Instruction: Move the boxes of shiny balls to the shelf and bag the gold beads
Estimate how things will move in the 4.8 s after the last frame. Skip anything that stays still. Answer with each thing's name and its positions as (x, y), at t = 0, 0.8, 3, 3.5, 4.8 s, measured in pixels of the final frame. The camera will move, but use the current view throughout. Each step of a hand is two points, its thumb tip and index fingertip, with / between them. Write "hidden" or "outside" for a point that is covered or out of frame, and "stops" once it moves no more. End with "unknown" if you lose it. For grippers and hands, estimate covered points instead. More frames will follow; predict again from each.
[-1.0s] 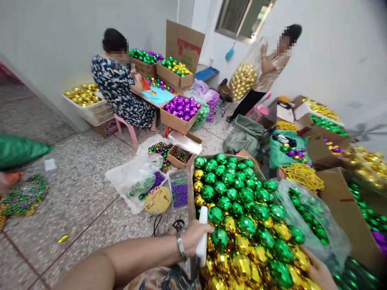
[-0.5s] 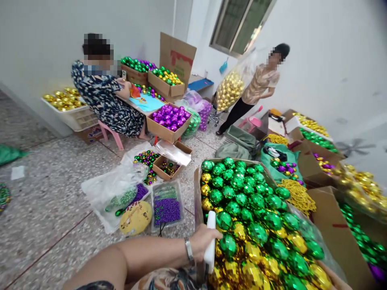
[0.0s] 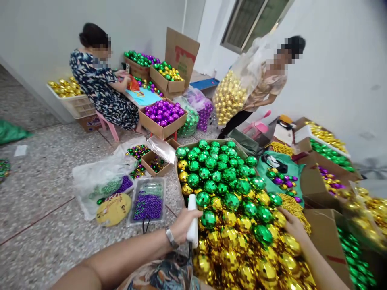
cardboard box of green and gold balls: (236, 217) (240, 205) outside outside (235, 166)
white power bank: (192, 220) (203, 207) outside (251, 282) (212, 156)
left hand: (201, 214)/(198, 215) (211, 200)/(208, 203) (263, 285)/(260, 286) (261, 273)/(259, 278) (217, 152)/(217, 155)
right hand: (279, 219)/(273, 210) (274, 201)/(269, 194) unknown

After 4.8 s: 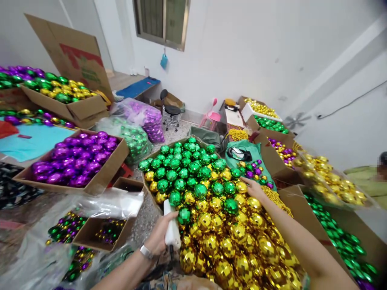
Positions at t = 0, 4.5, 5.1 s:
cardboard box of green and gold balls: (209, 209) (132, 72) (134, 73)
white power bank: (171, 226) (128, 80) (128, 80)
left hand: (177, 211)/(178, 217) (127, 78)/(128, 79) (128, 77)/(128, 81)

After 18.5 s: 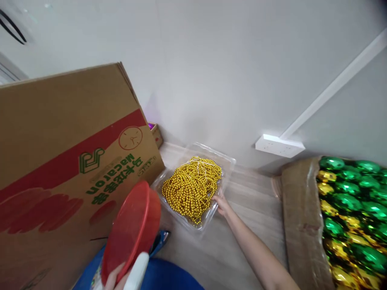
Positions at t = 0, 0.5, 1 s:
white power bank: (137, 272) outside outside
red plastic basin: (131, 232) (134, 243) (137, 253)
clear tray of gold bead strings: (192, 187) (181, 177) (183, 177)
right hand: (211, 199)/(215, 185) (199, 180)/(202, 171) (199, 212)/(203, 205)

